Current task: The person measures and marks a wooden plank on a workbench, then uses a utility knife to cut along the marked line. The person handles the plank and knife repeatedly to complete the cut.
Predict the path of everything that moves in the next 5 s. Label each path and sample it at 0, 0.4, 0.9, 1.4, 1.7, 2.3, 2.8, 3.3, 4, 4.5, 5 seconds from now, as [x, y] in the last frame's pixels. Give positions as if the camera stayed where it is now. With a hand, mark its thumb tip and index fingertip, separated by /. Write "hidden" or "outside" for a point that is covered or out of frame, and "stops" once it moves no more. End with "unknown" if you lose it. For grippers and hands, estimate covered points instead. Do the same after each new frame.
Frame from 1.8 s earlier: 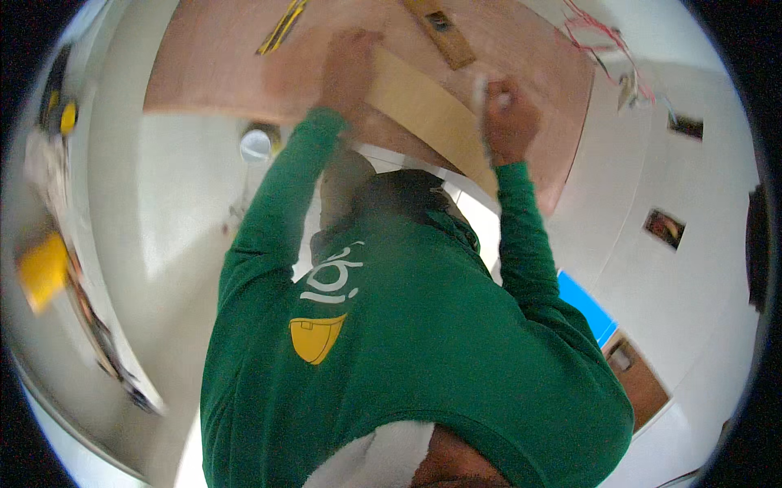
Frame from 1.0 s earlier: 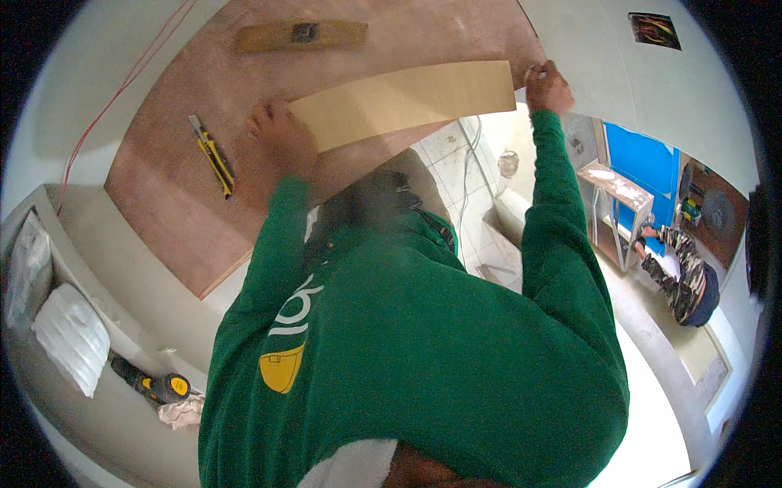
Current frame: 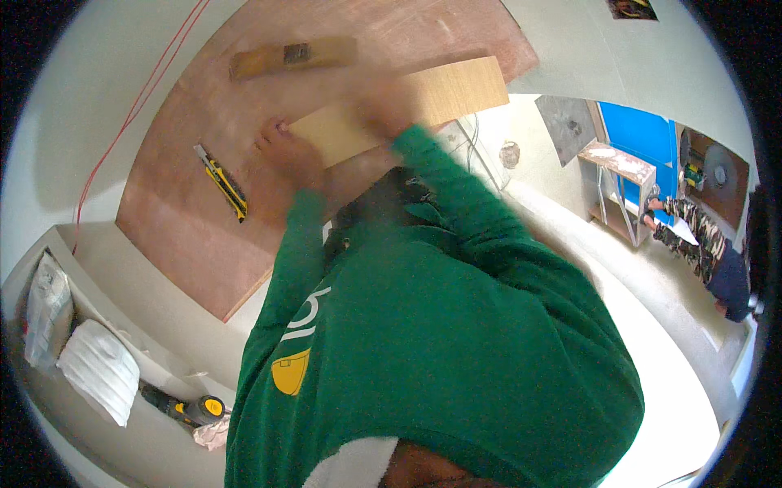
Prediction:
light wooden plank: [397, 105] [388, 112] [399, 105] [395, 106] [388, 106] [404, 132] [403, 160] [416, 108] [499, 151] [540, 172] [338, 214]
crumpled white cloth: [494, 60] [484, 58] [499, 57] [516, 56] [473, 148] [439, 158] [472, 153] [408, 152] hidden hidden [344, 106]
left hand: [286, 128]/[282, 120] [281, 130]/[278, 122] [284, 133]/[281, 123] [286, 127]/[281, 117] [341, 126]/[322, 100] [396, 158]/[384, 133] [380, 186]/[370, 163] [336, 200]/[321, 180] [470, 31]/[456, 3] [574, 190]/[576, 126] [345, 204]/[305, 168]
right hand: [351, 90]/[354, 86] [481, 60]/[487, 58] [305, 116]/[307, 108] [523, 30]/[529, 39] [476, 116]/[477, 122] [442, 123]/[442, 114] [484, 121]/[474, 122] [469, 116]/[446, 70] [601, 139]/[597, 84] [666, 110]/[644, 68] [349, 140]/[338, 111]

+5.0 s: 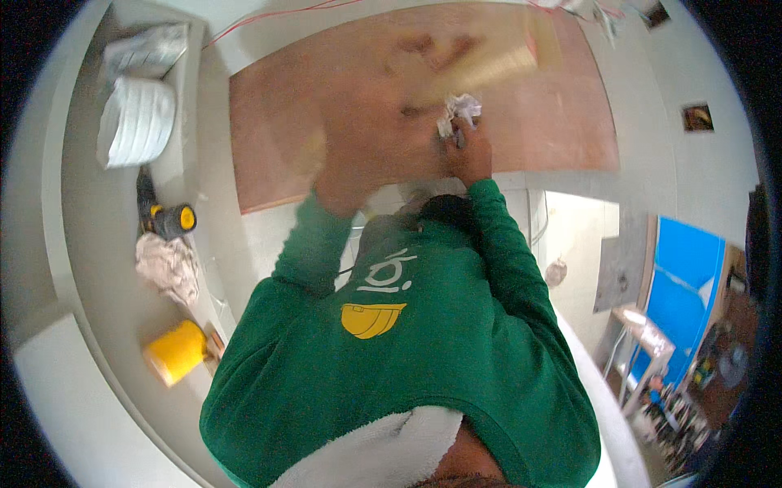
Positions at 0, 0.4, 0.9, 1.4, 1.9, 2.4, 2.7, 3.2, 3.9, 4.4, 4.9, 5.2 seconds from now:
light wooden plank: [440, 91] [372, 137] [350, 148] [385, 155] [388, 153] [390, 149] [392, 147] [393, 144] [397, 145] [398, 144] [397, 144] [391, 144]
yellow and black utility knife: [310, 156] [310, 156] [337, 90] [547, 124] [548, 150] [509, 108] [494, 107] [488, 106] [489, 129] [494, 154] [502, 165] [494, 104]
crumpled white cloth: [459, 113] [345, 54] stops
left hand: [445, 96]/[446, 44] [389, 152]/[397, 105] [365, 161]/[376, 121] [430, 150]/[451, 124] [438, 105]/[431, 92] [436, 97]/[432, 92] [435, 102]/[431, 98] [435, 97]/[430, 95] [437, 97]/[434, 93] [439, 97]/[434, 92] [440, 94]/[434, 93] [436, 100]/[432, 93]
right hand: [446, 143]/[452, 116] [400, 115]/[399, 93] [374, 120]/[377, 102] [538, 160]/[539, 141] [501, 175]/[504, 166] [476, 151]/[483, 143] [473, 151]/[480, 143] [467, 150]/[473, 140] [472, 164]/[482, 164] [480, 182]/[489, 182] [494, 197]/[501, 192] [469, 148]/[478, 135]

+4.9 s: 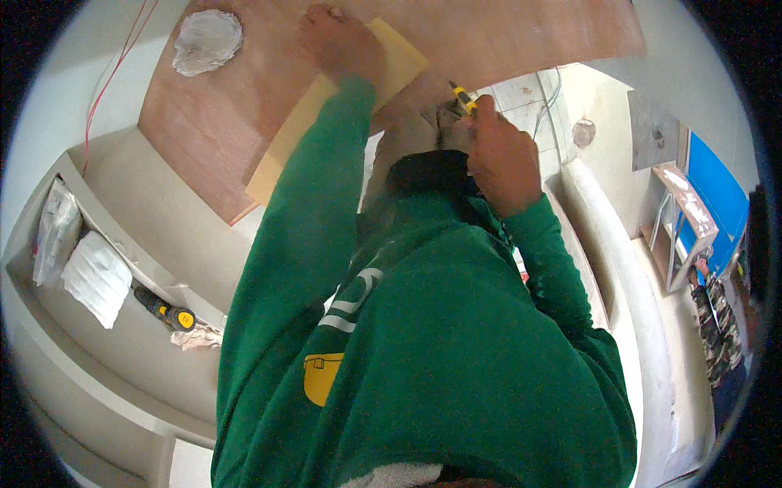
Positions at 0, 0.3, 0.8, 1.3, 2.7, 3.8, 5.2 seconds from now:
light wooden plank: [323, 104] [318, 104] [319, 105] [319, 105] [319, 109] [322, 103] [230, 157]
yellow and black utility knife: [463, 99] [403, 44] [403, 49] [463, 109] [435, 65] [458, 103] [498, 3]
left hand: [344, 14]/[337, 15] [345, 20]/[335, 14] [344, 18]/[333, 12] [342, 13]/[336, 12] [349, 23]/[335, 16] [339, 14]/[334, 12] [284, 175]/[199, 148]
right hand: [471, 128]/[480, 116] [414, 70]/[420, 46] [419, 77]/[422, 53] [474, 136]/[481, 121] [441, 98]/[454, 81] [466, 126]/[476, 117] [429, 30]/[435, 19]

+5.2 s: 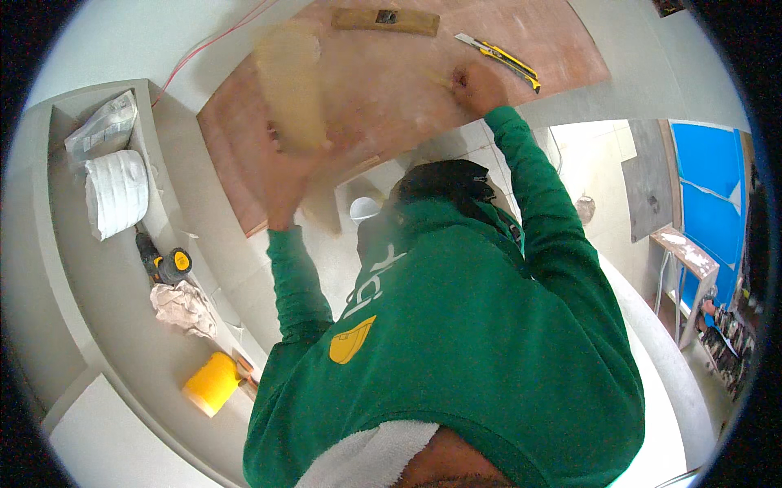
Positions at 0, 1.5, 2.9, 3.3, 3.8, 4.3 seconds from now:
light wooden plank: [297, 116] [355, 126] [376, 103] [361, 113] [357, 120] [358, 121]
yellow and black utility knife: [501, 60] [501, 60] [488, 54] [489, 89] [442, 88] [437, 84]
left hand: [335, 144]/[275, 103] [388, 57]/[382, 54] [397, 55]/[392, 52] [402, 57]/[394, 61] [411, 55]/[403, 65] [408, 54]/[403, 66]
right hand: [453, 83]/[458, 76] [456, 70]/[464, 57] [483, 66]/[490, 53] [482, 98]/[492, 82] [444, 107]/[448, 106] [441, 105]/[447, 105]

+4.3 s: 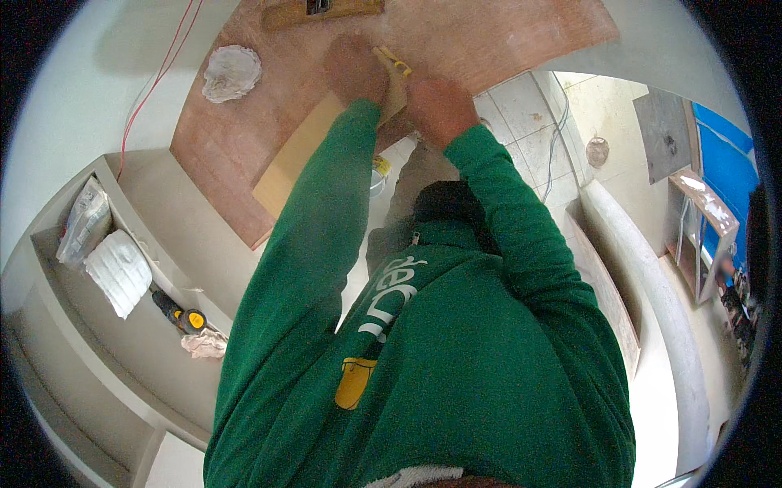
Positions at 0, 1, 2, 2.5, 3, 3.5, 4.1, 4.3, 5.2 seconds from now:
yellow and black utility knife: [400, 67] [446, 118] [401, 66] [434, 104] [409, 69] [401, 66] [449, 110] [415, 72] [450, 123]
right hand: [410, 92]/[418, 88] [448, 134]/[460, 132] [409, 91]/[416, 83] [435, 123]/[445, 117] [418, 96]/[419, 87] [412, 97]/[414, 91] [449, 130]/[463, 118] [418, 93]/[427, 79] [451, 139]/[464, 133]

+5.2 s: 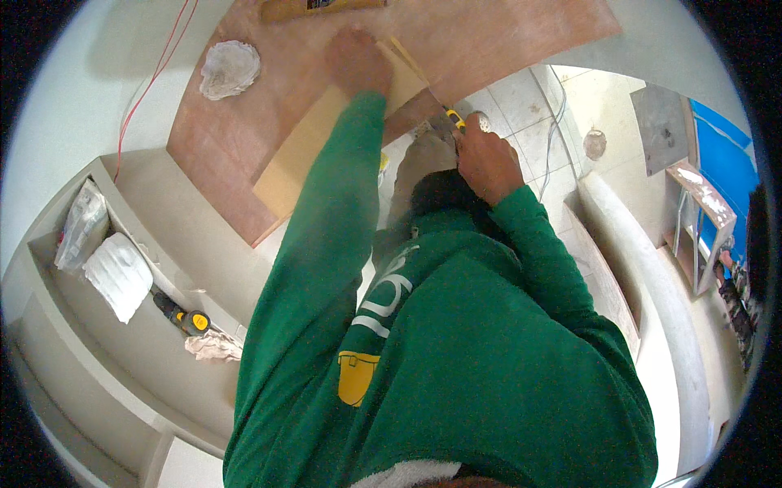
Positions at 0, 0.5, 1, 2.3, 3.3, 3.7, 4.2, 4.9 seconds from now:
light wooden plank: [328, 120] [327, 117] [321, 120] [711, 235] [711, 235] [711, 235] [711, 235] hidden
yellow and black utility knife: [453, 117] [470, 13] [485, 3] [485, 3] hidden hidden hidden hidden
right hand: [454, 133]/[467, 127] [484, 26]/[487, 18] [402, 45]/[398, 38] [623, 114]/[619, 108] [615, 112]/[612, 122] [604, 130]/[603, 125] [609, 108]/[607, 109] [607, 119]/[605, 118]

